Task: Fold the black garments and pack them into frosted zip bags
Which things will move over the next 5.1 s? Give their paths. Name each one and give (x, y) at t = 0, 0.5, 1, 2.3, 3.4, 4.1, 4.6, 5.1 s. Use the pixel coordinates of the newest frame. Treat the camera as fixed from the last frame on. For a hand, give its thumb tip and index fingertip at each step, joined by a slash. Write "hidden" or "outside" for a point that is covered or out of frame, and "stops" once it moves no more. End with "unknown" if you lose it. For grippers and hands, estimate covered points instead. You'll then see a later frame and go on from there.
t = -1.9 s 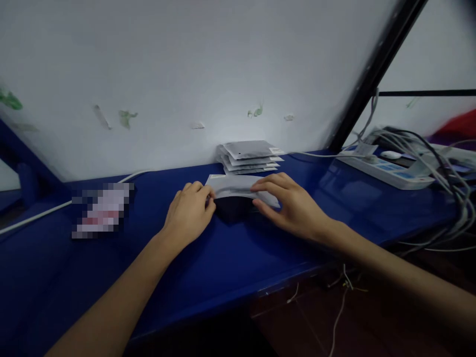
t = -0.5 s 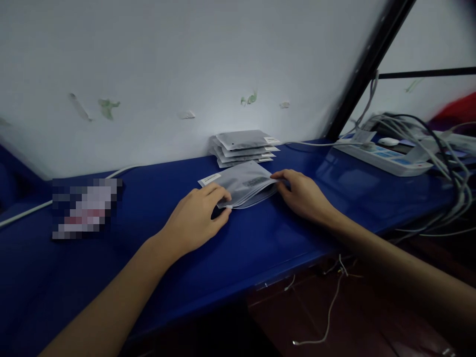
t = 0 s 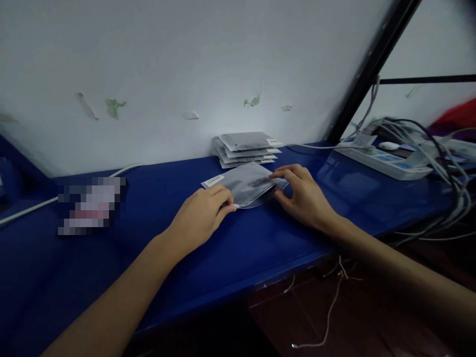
frosted zip bag: (245, 184) (251, 178) (247, 178) (213, 210) (157, 166) stops
frosted zip bag: (248, 140) (248, 140) (248, 140) (248, 140) (248, 140) (248, 140) (244, 141) (210, 188)
left hand: (234, 205)/(233, 210) (243, 213)/(245, 217) (245, 206)/(244, 214) (240, 211)/(231, 187) (188, 172)/(173, 164) (210, 194)/(207, 190) (206, 194)/(207, 192) (211, 186)/(210, 172)
right hand: (277, 189)/(270, 179) (253, 217)/(247, 211) (261, 201)/(257, 202) (272, 184)/(269, 176) (272, 182)/(268, 175) (274, 183)/(269, 177) (274, 151)/(273, 143) (220, 219)/(221, 212)

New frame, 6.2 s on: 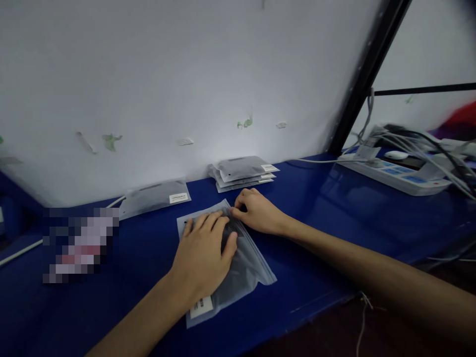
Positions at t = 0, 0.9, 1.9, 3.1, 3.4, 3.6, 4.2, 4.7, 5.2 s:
frosted zip bag: (223, 263) (194, 246) (202, 255) (218, 256) (216, 248) (211, 253) (111, 298) stops
black garment: (227, 260) (196, 243) (206, 252) (228, 251) (234, 232) (256, 210) (240, 229) (236, 228) (237, 222)
left hand: (233, 231)/(232, 220) (200, 215)/(193, 199) (216, 230)/(209, 210) (231, 227)/(225, 209) (224, 228)/(212, 205) (217, 233)/(211, 208) (201, 215)/(203, 213) (223, 231)/(220, 237) (228, 237)/(229, 238)
right hand: (231, 209)/(237, 216) (242, 208)/(246, 192) (242, 212)/(246, 196) (225, 224)/(231, 222) (240, 207)/(248, 213) (259, 192)/(261, 188) (226, 233)/(235, 227) (231, 237)/(230, 226) (234, 199)/(228, 185)

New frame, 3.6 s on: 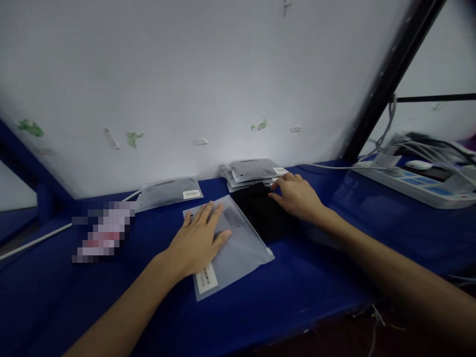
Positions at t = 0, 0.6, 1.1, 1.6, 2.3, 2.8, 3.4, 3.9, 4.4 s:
frosted zip bag: (225, 246) (138, 266) stops
black garment: (266, 211) (251, 227) (248, 226) (249, 220) (244, 217) (244, 215) (260, 240) stops
left hand: (228, 230)/(222, 206) (213, 211)/(215, 210) (236, 227)/(232, 233) (241, 233)/(240, 235) (206, 212)/(202, 210) (197, 204)/(198, 203) (195, 301)/(206, 288) (199, 311)/(205, 291) (199, 312)/(203, 290)
right hand: (270, 193)/(272, 189) (237, 229)/(246, 225) (242, 235)/(241, 224) (246, 197)/(241, 184) (295, 187)/(292, 186) (291, 183)/(297, 187) (366, 250)/(347, 246) (360, 267)/(344, 250) (359, 266)/(345, 252)

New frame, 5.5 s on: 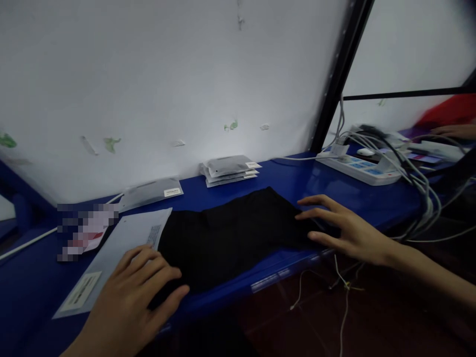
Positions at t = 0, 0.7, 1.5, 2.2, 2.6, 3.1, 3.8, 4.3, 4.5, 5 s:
black garment: (231, 235) (235, 235) (233, 225) (235, 223) (235, 223) (236, 223) (231, 225) (233, 216) (234, 220) (235, 225)
left hand: (183, 285)/(182, 278) (206, 206)/(208, 209) (206, 204)/(202, 197) (208, 204)/(204, 198) (208, 204)/(203, 198) (208, 205)/(204, 199) (198, 194)/(198, 194) (196, 191)/(196, 190) (201, 201)/(202, 197) (207, 210)/(207, 208)
right hand: (309, 235)/(298, 221) (278, 197)/(276, 198) (248, 190)/(247, 187) (252, 191)/(250, 187) (253, 191)/(250, 187) (253, 190)/(251, 188) (253, 179)/(252, 178) (262, 173)/(261, 172) (267, 171)/(265, 178) (264, 189)/(261, 189)

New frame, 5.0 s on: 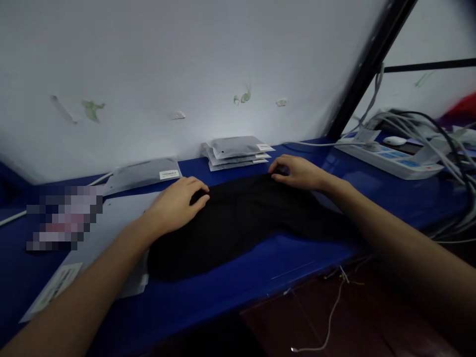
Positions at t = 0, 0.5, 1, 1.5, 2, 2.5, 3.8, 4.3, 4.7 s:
black garment: (239, 215) (241, 213) (242, 213) (240, 212) (239, 212) (236, 213) (231, 197) stops
left hand: (208, 197)/(209, 194) (211, 198)/(210, 188) (210, 197)/(211, 193) (210, 198)/(210, 192) (211, 198)/(209, 191) (176, 283)/(182, 269) (210, 206)/(207, 193) stops
right hand: (275, 176)/(271, 176) (277, 170)/(272, 169) (277, 183)/(265, 177) (283, 181)/(267, 176) (283, 181)/(267, 177) (331, 231)/(319, 222) (273, 177)/(268, 177) (277, 181)/(272, 178) (279, 180)/(274, 179)

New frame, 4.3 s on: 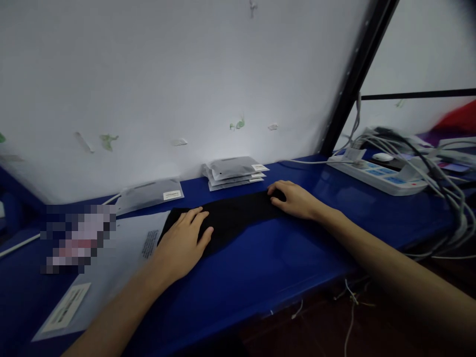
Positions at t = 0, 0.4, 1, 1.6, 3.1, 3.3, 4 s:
frosted zip bag: (110, 266) (110, 266) (110, 266) (110, 266) (110, 266) (110, 266) (130, 258)
black garment: (229, 215) (231, 214) (233, 215) (235, 214) (221, 230) (245, 229) (255, 222)
left hand: (211, 226)/(209, 213) (212, 227)/(210, 214) (213, 228)/(211, 215) (204, 228)/(207, 214) (269, 276)/(265, 269) (274, 293)/(274, 289) (172, 256)/(170, 248)
right hand: (274, 199)/(268, 197) (275, 199)/(271, 197) (274, 197)/(272, 188) (274, 196)/(274, 192) (211, 215)/(198, 204) (231, 207)/(220, 199) (242, 197)/(241, 200)

